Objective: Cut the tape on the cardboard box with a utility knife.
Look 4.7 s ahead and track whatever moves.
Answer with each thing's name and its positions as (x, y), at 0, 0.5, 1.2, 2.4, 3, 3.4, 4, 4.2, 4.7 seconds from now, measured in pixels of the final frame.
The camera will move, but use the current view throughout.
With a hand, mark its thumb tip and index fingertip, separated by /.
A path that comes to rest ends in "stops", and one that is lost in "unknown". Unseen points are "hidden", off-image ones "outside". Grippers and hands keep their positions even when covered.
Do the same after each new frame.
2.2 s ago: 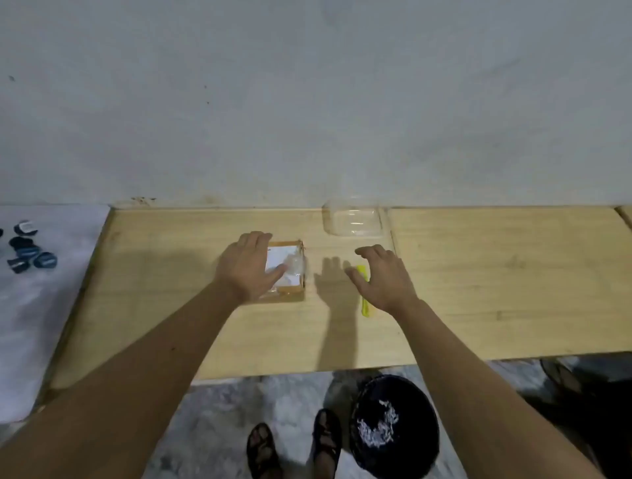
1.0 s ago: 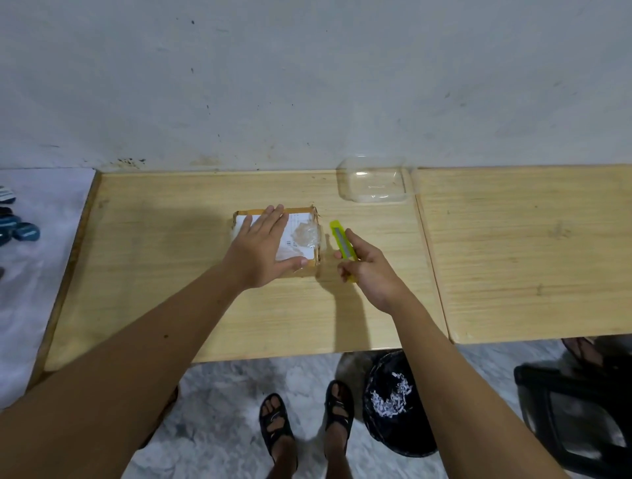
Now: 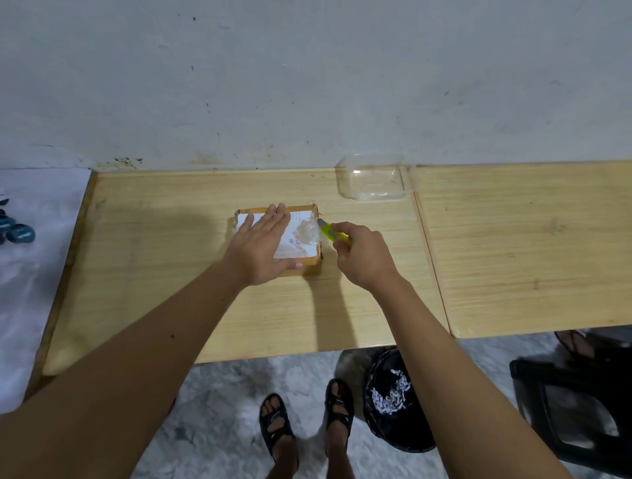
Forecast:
cardboard box with white label: (278, 237) (279, 237) (305, 226) (332, 228) (334, 225) (335, 225) (335, 235) (333, 235) (330, 232)
yellow-green utility knife: (337, 236) (338, 254) (379, 256) (375, 252) (364, 272) (361, 280) (395, 271) stops
left hand: (301, 261)/(284, 210) (304, 260)/(284, 209) (341, 234)/(299, 204) (316, 270)/(314, 220) (322, 268)/(315, 221) (322, 268)/(316, 218) (314, 287)/(324, 242) (300, 278)/(324, 238) (326, 274)/(327, 232)
right hand: (341, 241)/(332, 225) (344, 264)/(335, 245) (382, 261)/(379, 244) (376, 256)/(377, 240) (361, 269)/(360, 251) (358, 277)/(356, 259) (396, 275)/(397, 256) stops

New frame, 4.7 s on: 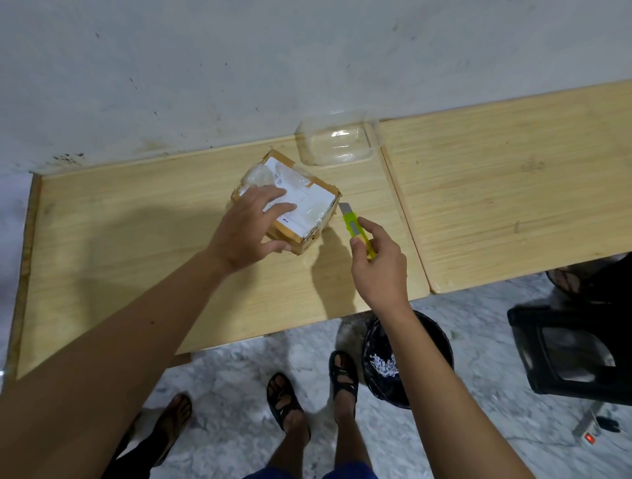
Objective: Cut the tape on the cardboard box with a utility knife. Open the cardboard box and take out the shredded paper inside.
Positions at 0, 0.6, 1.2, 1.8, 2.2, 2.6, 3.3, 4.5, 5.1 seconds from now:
cardboard box with white label: (287, 201) (287, 202) (287, 200) (286, 197) (285, 198) (285, 196) (287, 196) (241, 208) (232, 210)
yellow-green utility knife: (358, 232) (343, 226) (339, 245) (341, 251) (366, 227) (378, 223) (402, 195) (399, 189) (399, 189)
left hand: (291, 246)/(286, 202) (290, 239)/(283, 195) (292, 238)/(283, 194) (287, 238)/(282, 202) (291, 233)/(283, 194) (289, 234)/(282, 198) (310, 225)/(282, 200) (198, 210)/(208, 209) (247, 261)/(186, 210)
right hand: (359, 237)/(359, 218) (343, 232)/(345, 213) (340, 250)/(343, 232) (341, 255)/(341, 236) (372, 233)/(372, 213) (371, 245)/(381, 202) (397, 200)/(403, 193) (267, 248)/(266, 237) (279, 226)/(264, 179)

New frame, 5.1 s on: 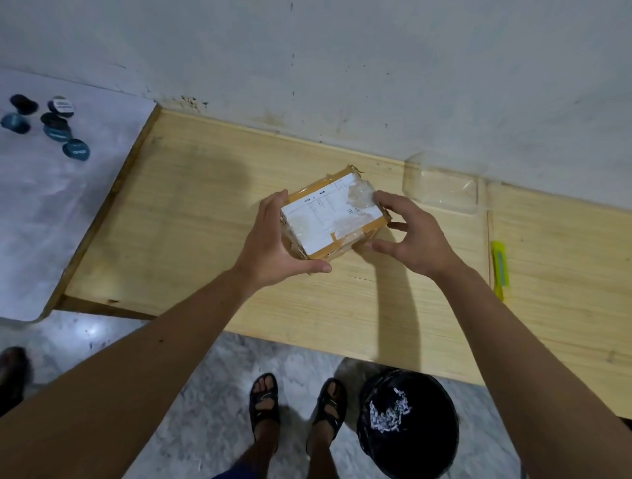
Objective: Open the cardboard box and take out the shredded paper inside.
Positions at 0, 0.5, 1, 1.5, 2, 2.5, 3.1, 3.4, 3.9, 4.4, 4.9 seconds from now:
cardboard box with white label: (332, 215) (338, 217) (335, 207) (337, 211) (336, 208) stops
clump of white shredded paper: hidden (333, 226) (333, 226) (333, 226) (333, 226) (327, 225) (324, 227) (324, 225) (334, 198) (405, 268) (400, 275)
left hand: (328, 272)/(286, 196) (321, 268)/(296, 196) (317, 260)/(292, 184) (312, 258)/(294, 182) (313, 256)/(295, 181) (311, 258)/(295, 181) (311, 258)/(295, 180) (311, 259)/(295, 182) (313, 249)/(299, 174) (306, 253)/(303, 175) (304, 250)/(304, 170)
right hand: (369, 249)/(375, 197) (377, 193)/(380, 179) (359, 142)/(369, 127) (362, 157)/(368, 149) (365, 151)/(366, 136) (338, 243)/(319, 196) (337, 238)/(317, 207) (333, 241)/(319, 205) (344, 221)/(340, 181) (417, 294)/(406, 254) (410, 297)/(404, 246)

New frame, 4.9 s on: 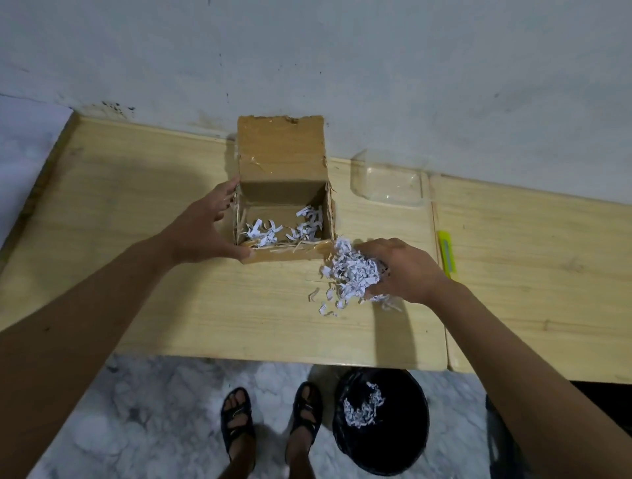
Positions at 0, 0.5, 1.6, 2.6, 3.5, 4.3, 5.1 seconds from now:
right hand: (365, 294)/(356, 244) (374, 271)/(373, 262) (256, 217)/(263, 207) (267, 218)/(267, 214) (260, 212)/(253, 213) (258, 248)/(250, 242) (273, 227)/(269, 224)

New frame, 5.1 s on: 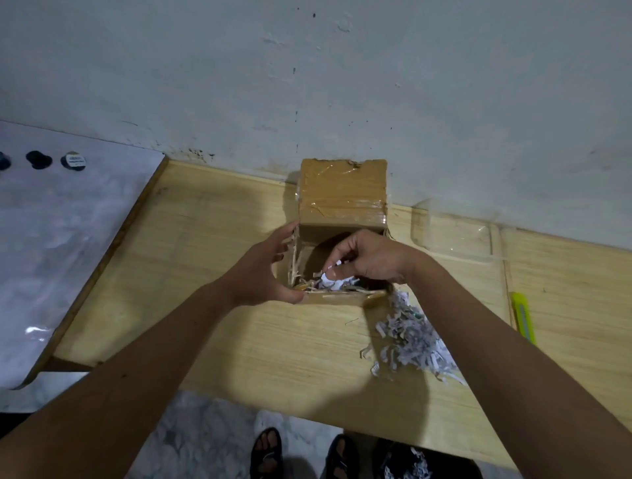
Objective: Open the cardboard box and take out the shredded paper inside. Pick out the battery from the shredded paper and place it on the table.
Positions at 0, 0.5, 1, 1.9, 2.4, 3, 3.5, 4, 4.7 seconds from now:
cardboard box with white label: (342, 250) (318, 238) (317, 237) (325, 242) stops
clump of white shredded paper: (415, 338) (415, 338) (415, 338) (425, 331) (420, 327) (423, 286) (420, 283) stops
left hand: (305, 303)/(304, 223) (279, 285)/(294, 212) (300, 258)/(264, 194) (441, 367)/(438, 298) (423, 355)/(427, 307) (429, 312)/(421, 283) (426, 309)/(417, 285) stops
right hand: (329, 276)/(325, 272) (391, 278)/(388, 273) (439, 309)/(433, 294) (462, 338)/(450, 313) (437, 362)/(441, 314) (444, 317)/(448, 298) (454, 360)/(448, 350) (444, 357)/(443, 330) (455, 373)/(455, 347)

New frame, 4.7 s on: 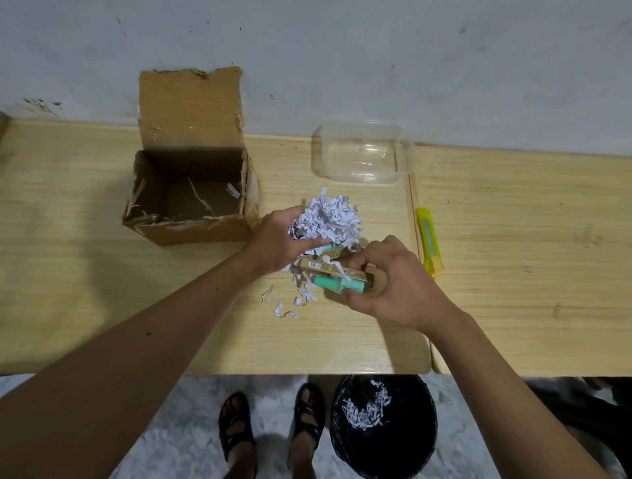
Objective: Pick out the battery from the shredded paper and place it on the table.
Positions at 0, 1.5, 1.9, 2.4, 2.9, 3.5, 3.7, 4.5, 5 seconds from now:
clump of white shredded paper: (326, 220) (327, 222) (321, 220) (319, 219) (319, 223) (319, 224) (320, 224) (317, 230) (306, 239)
green battery with brown pack: (334, 276) (386, 201) stops
green battery with brown pack: (325, 251) (325, 251) (326, 253) (321, 259) (333, 270) (394, 228) (391, 218) stops
left hand: (325, 243)/(315, 220) (326, 244)/(322, 229) (319, 243)/(316, 224) (315, 239)/(312, 219) (315, 244)/(310, 220) (313, 244)/(311, 228) (315, 244)/(312, 228) (310, 256)/(301, 239) (305, 273)/(298, 208)
right hand: (348, 295)/(351, 270) (406, 207)/(413, 182) (343, 265)/(333, 248) (317, 277)/(324, 248) (334, 287)/(335, 249) (400, 243)/(403, 215) (395, 232)/(400, 206) (355, 260)/(353, 235) (310, 280)/(317, 208)

